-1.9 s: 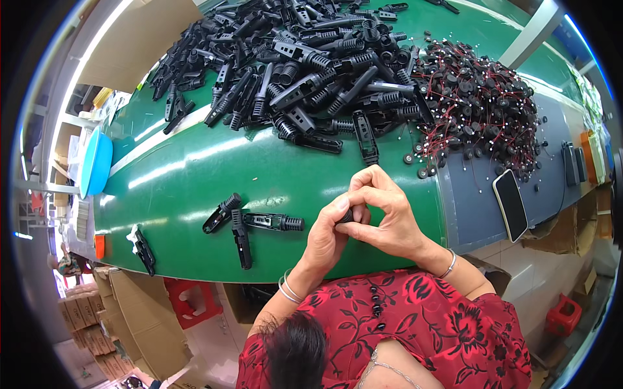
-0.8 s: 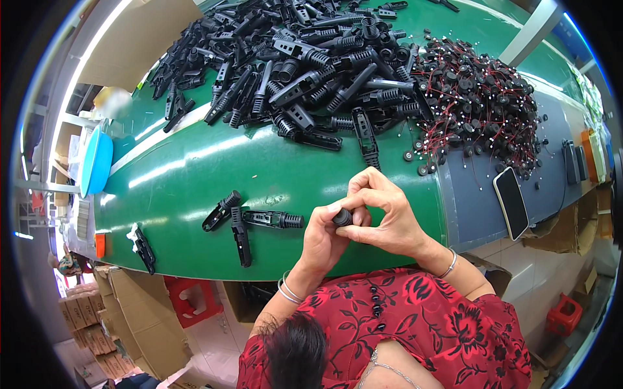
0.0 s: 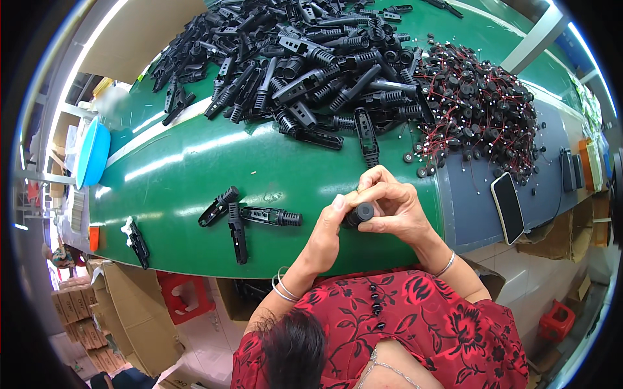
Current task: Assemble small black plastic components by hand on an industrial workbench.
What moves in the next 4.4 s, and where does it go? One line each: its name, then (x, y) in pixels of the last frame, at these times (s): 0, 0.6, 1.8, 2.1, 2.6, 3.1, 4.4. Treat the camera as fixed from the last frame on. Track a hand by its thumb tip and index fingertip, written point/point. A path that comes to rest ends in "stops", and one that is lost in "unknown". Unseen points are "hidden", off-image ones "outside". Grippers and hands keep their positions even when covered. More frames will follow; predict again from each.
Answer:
black ribbed plastic housing: (354, 217) (338, 219) (276, 203) stops
black ribbed plastic housing: (366, 135) (366, 135) (364, 157) (383, 192) (368, 212) (359, 206) (362, 195)
round black wired cap: (364, 211) (347, 218) hidden hidden hidden hidden hidden
left hand: (332, 194)/(376, 205) (331, 206)/(358, 207) (349, 159)/(375, 145) (376, 202)/(394, 176) (368, 221)/(373, 196) (358, 212)/(359, 188) (369, 204)/(361, 182)
right hand: (359, 233)/(357, 204) (345, 232)/(340, 209) (424, 194)/(429, 180) (416, 192)/(424, 174) (418, 200)/(425, 188) (405, 187)/(413, 168) (425, 157)/(429, 141)

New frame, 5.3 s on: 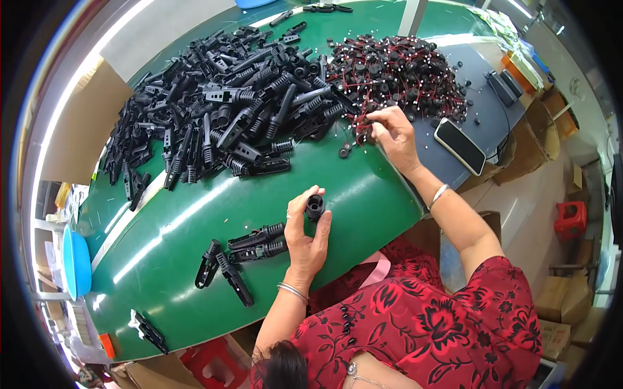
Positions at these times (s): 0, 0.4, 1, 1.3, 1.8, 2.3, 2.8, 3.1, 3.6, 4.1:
black ribbed plastic housing: (313, 210) (318, 202) (316, 202) (312, 204) (314, 205) (323, 193) stops
round black wired cap: (375, 124) (402, 116) (354, 174) (339, 186) (325, 190) (335, 171) (333, 178) (331, 179) (335, 181) (330, 186)
left hand: (327, 211)/(312, 187) (330, 207)/(321, 181) (327, 200)/(318, 176) (326, 204)/(315, 179) (328, 205)/(315, 178) (332, 200)/(323, 167) (330, 200)/(322, 170) (328, 198)/(320, 171) (330, 199)/(324, 173) (331, 197)/(320, 178)
right hand: (375, 126)/(370, 117) (410, 103)/(391, 112) (359, 176)/(348, 171) (348, 187)/(334, 183) (332, 192)/(322, 190) (335, 163)/(329, 164) (334, 167)/(329, 169) (338, 184)/(330, 170) (341, 184)/(331, 171) (334, 191)/(324, 174)

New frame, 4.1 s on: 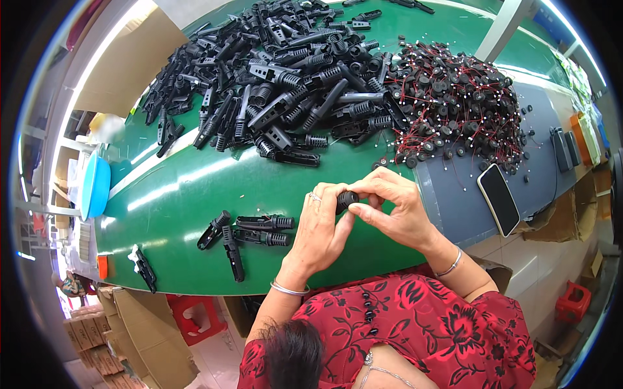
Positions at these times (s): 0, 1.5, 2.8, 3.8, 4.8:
black ribbed plastic housing: (343, 202) (334, 211) (335, 225) (292, 249) (292, 249)
black ribbed plastic housing: (297, 158) (297, 158) (297, 158) hidden (345, 202)
round black wired cap: (353, 198) (328, 206) (334, 220) (336, 247) hidden
left hand: (350, 211)/(346, 188) (309, 191)/(340, 213) (325, 206)/(340, 224) (308, 186)/(312, 162) (360, 211)/(356, 185)
right hand: (354, 209)/(349, 189) (332, 218)/(333, 202) (332, 230)/(336, 213) (375, 180)/(368, 168) (382, 194)/(375, 175)

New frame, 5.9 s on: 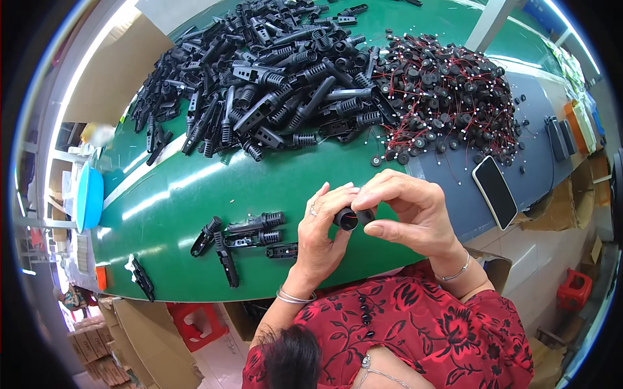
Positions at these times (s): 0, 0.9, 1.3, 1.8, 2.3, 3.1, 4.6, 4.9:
black ribbed plastic housing: (346, 220) (349, 210) (333, 211) (341, 219) (348, 226) (340, 226) hidden (214, 231)
round black wired cap: (365, 215) (360, 205) (327, 208) (327, 206) (337, 214) (336, 223) hidden hidden
left hand: (352, 219)/(355, 197) (356, 224)/(353, 199) (317, 189)/(345, 209) (312, 187)/(349, 206) (321, 195)/(358, 218) (323, 199)/(352, 216) (265, 198)/(246, 196) (272, 146)/(236, 141)
right hand: (365, 234)/(359, 206) (356, 220)/(362, 190) (332, 219)/(330, 184) (335, 221)/(341, 188) (342, 229)/(350, 200) (338, 231)/(343, 207) (383, 164)/(375, 155) (386, 162)/(378, 155)

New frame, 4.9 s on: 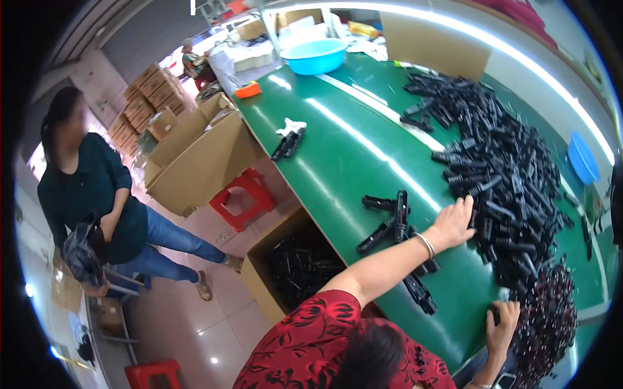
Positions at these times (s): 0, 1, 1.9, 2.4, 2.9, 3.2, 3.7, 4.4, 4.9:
black ribbed plastic housing: hidden (457, 223) (467, 287) (463, 290) (470, 301) stops
black ribbed plastic housing: hidden (447, 279) (439, 226) stops
round black wired cap: hidden (499, 319) (513, 325) (496, 311) (491, 307) (485, 310) (480, 308) (476, 313) (475, 313)
left hand: (472, 231)/(465, 201) (453, 267)/(452, 242) (461, 294)/(477, 282) (455, 294)/(474, 285) (456, 310)/(479, 295) (455, 309)/(478, 294) (452, 308)/(476, 293) (448, 309)/(472, 299) (447, 316)/(469, 301)
right hand: (493, 316)/(497, 309) (491, 324)/(501, 315) (517, 333)/(516, 317) (498, 316)/(496, 303) (489, 311)/(494, 301) (489, 306)/(485, 306) (474, 315)/(483, 304) (473, 321)/(481, 307) (472, 322)/(482, 308)

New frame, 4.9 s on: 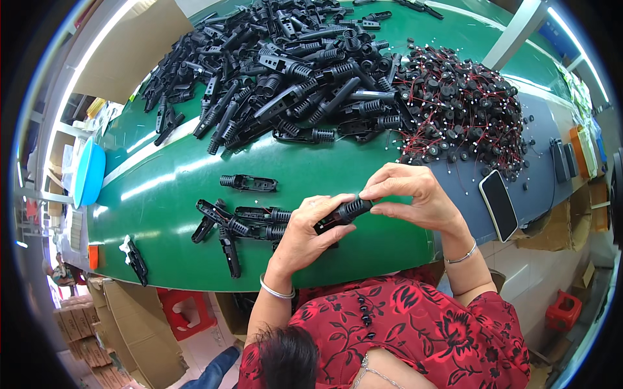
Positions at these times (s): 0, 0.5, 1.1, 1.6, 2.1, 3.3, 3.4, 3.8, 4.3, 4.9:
black ribbed plastic housing: (342, 215) (338, 224) (337, 229) (340, 230) (366, 219) (357, 237) stops
black ribbed plastic housing: (249, 183) (249, 183) (249, 183) (249, 183) (249, 183) (375, 203) (365, 190) (337, 178) (338, 194) (345, 202)
round black wired cap: (367, 203) (342, 209) (330, 216) (332, 215) (366, 187) hidden hidden (358, 201) hidden hidden
round black wired cap: hidden hidden hidden hidden hidden hidden (407, 151) (419, 154) (429, 155) (404, 183)
left hand: (350, 231)/(351, 197) (332, 216)/(359, 207) (318, 204)/(358, 194) (323, 204)/(363, 190) (339, 207)/(328, 177) (386, 217)/(382, 179) (381, 203)/(367, 163) (350, 193)/(339, 161) (341, 205)/(334, 176) (351, 215)/(344, 184)
right hand: (376, 212)/(364, 196) (349, 218)/(333, 201) (337, 233)/(339, 179) (338, 234)/(344, 176) (369, 198)/(372, 168) (414, 157)/(406, 153) (415, 152)/(405, 147) (431, 156)/(420, 150) (430, 160)/(434, 141) (411, 190)/(411, 167)

